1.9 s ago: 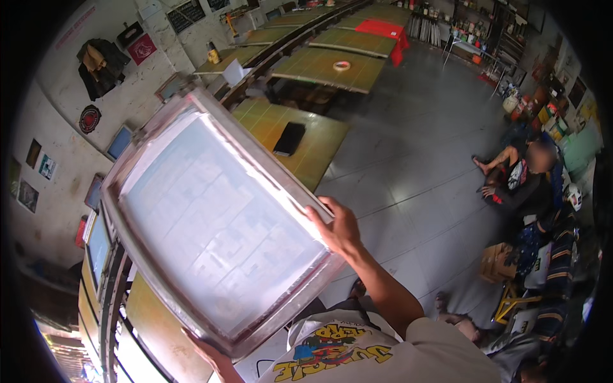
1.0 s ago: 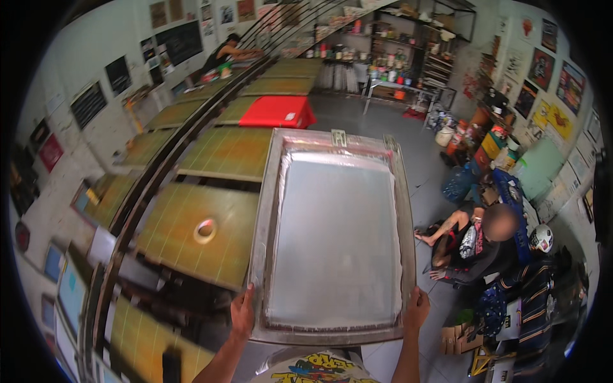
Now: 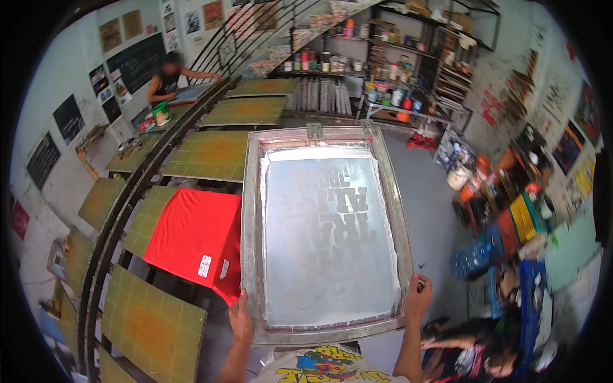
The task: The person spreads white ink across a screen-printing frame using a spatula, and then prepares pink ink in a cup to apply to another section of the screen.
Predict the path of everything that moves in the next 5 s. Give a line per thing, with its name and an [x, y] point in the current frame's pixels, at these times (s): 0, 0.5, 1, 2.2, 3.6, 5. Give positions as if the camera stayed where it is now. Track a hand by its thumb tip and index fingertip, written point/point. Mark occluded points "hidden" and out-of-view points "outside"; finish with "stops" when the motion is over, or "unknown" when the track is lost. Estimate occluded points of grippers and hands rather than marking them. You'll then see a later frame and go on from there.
pale blue-white mesh screen frame: [328, 237] [253, 199] [171, 282] [142, 311] hidden hidden
left hand: [240, 290]/[250, 305] [227, 266]/[241, 279] outside outside [390, 143]/[389, 146] [434, 84]/[433, 85]
right hand: [416, 276]/[416, 278] [337, 183]/[337, 185] [213, 253]/[219, 248] [182, 297]/[185, 284] [450, 199]/[447, 207] [476, 124]/[476, 127]

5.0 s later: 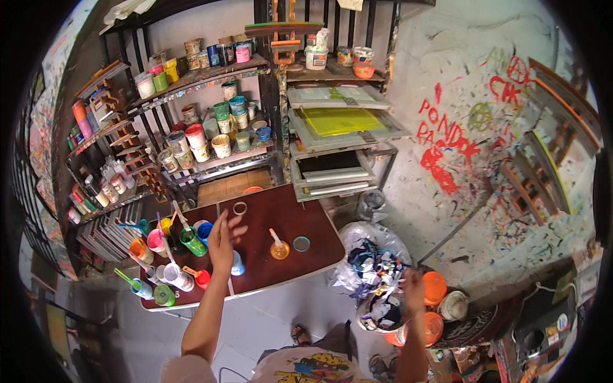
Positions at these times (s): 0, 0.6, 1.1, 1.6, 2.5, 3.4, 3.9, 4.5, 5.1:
screen frame with pink and white ink patches: [337, 97] [327, 101] [329, 104] [357, 146] [165, 347] [88, 369] [66, 352] [65, 350] hidden
left hand: [224, 221]/[229, 213] [276, 98]/[272, 109] [298, 105]/[299, 112] [331, 167]/[323, 184] outside unknown
right hand: [406, 274]/[404, 275] [389, 94]/[391, 96] [386, 94]/[386, 101] [429, 138]/[427, 140] [317, 294]/[315, 299] [108, 304]/[118, 301] [76, 307]/[83, 301] [70, 308]/[77, 304] [70, 301]/[72, 291]

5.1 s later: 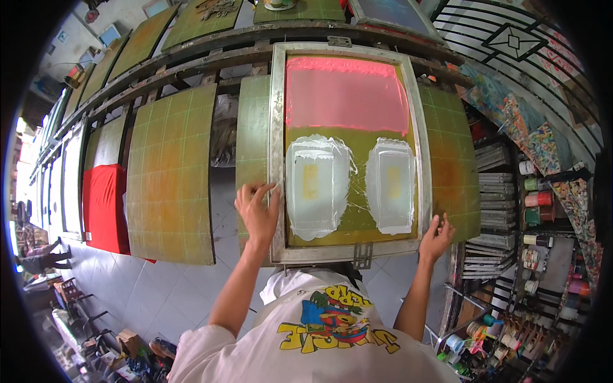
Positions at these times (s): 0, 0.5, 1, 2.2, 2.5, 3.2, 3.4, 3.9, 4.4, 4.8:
left hand: [279, 193]/[273, 185] [293, 165]/[292, 162] [293, 158]/[290, 155] [183, 234]/[181, 237] [222, 292]/[215, 292] [298, 256]/[291, 239] [343, 271]/[331, 259] [404, 313]/[398, 306] [425, 371]/[433, 358] [437, 368]/[444, 356]
right hand: [437, 217]/[445, 214] [444, 233]/[448, 230] [446, 231]/[449, 227] [446, 261]/[450, 260] [387, 296]/[389, 297] [392, 338]/[393, 337] [392, 366]/[393, 367] outside outside [458, 370]/[460, 367]

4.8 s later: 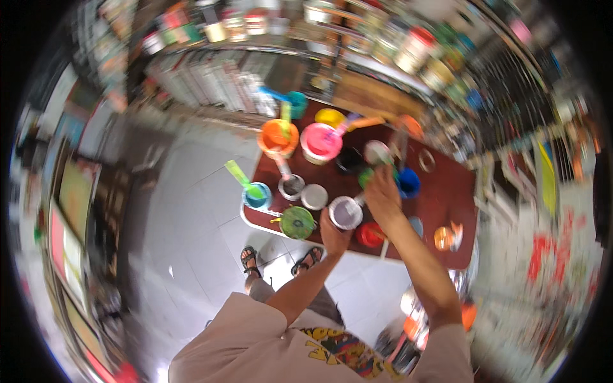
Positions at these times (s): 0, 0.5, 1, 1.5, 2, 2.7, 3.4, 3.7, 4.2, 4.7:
white ink cup: [345, 214] [340, 246] [186, 353] [164, 377] [126, 347] [80, 323] [64, 294] [75, 297] stops
long metal ink spatula: [362, 198] [359, 241] [198, 358] [179, 370] [124, 336] [99, 309] [75, 257] [78, 240] [79, 238] [81, 244]
left hand: [352, 224]/[327, 206] [354, 248]/[327, 226] [205, 335]/[174, 338] [178, 364]/[158, 369] [143, 338]/[128, 342] [93, 316]/[82, 319] [74, 288]/[70, 288] [89, 295]/[80, 290] [86, 296]/[79, 291] [87, 299]/[87, 290]
right hand: [371, 190]/[373, 180] [373, 231]/[377, 226] [237, 357]/[209, 356] [203, 366]/[184, 366] [130, 326]/[121, 322] [99, 303]/[106, 307] [82, 274]/[85, 268] [87, 256]/[84, 246] [86, 252]/[83, 240] [88, 256]/[87, 246]

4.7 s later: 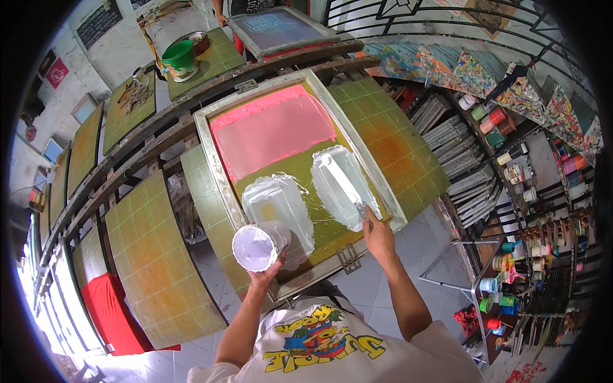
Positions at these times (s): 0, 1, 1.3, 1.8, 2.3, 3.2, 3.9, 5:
white ink cup: [260, 245] [272, 196] [260, 193] [258, 244] [259, 248] [282, 288] [359, 295] [407, 273]
long metal ink spatula: [348, 190] [332, 231] [351, 230] [362, 180] [352, 177] [345, 180] [347, 187] [351, 180]
left hand: [272, 259]/[259, 235] [282, 215]/[254, 184] [278, 212]/[247, 187] [282, 255]/[254, 234] [266, 254]/[264, 238] [311, 279]/[288, 277] [375, 279]/[360, 281] [408, 254]/[391, 276]
right hand: [364, 222]/[367, 206] [388, 269]/[376, 252] [402, 263]/[397, 247] [374, 213]/[377, 196] [369, 208]/[371, 194] [384, 180]/[372, 170] [373, 157]/[358, 160] [346, 146]/[338, 160]

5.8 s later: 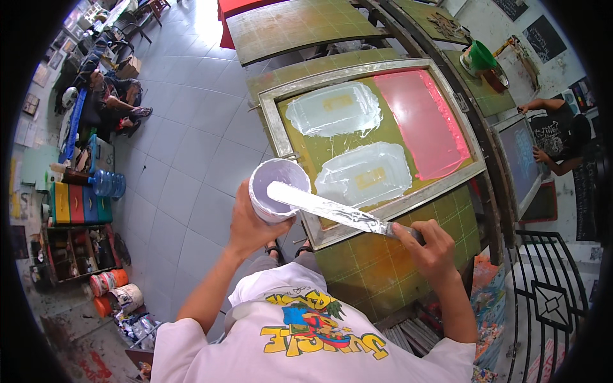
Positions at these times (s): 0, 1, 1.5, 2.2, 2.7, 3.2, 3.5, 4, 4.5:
white ink cup: [280, 191] [216, 140] [209, 93] [302, 85] [313, 72] [305, 60] [302, 59] [297, 55] [291, 56]
long metal ink spatula: [340, 214] [367, 162] [333, 164] [322, 194] [309, 196] [320, 195] [340, 192] [379, 184] [346, 140]
left hand: [293, 219]/[269, 179] [231, 163]/[222, 144] [210, 119]/[218, 93] [286, 105]/[308, 98] [292, 84]/[319, 86] [286, 70]/[309, 76] [294, 69]/[314, 72] [288, 67]/[307, 70] [279, 71]/[295, 69]
right hand: [411, 238]/[397, 225] [339, 214]/[338, 205] [293, 178]/[314, 180] [292, 160]/[302, 189] [298, 160]/[295, 188] [311, 159]/[307, 189] [327, 158]/[327, 188] [353, 160]/[362, 185] [303, 139]/[324, 149]

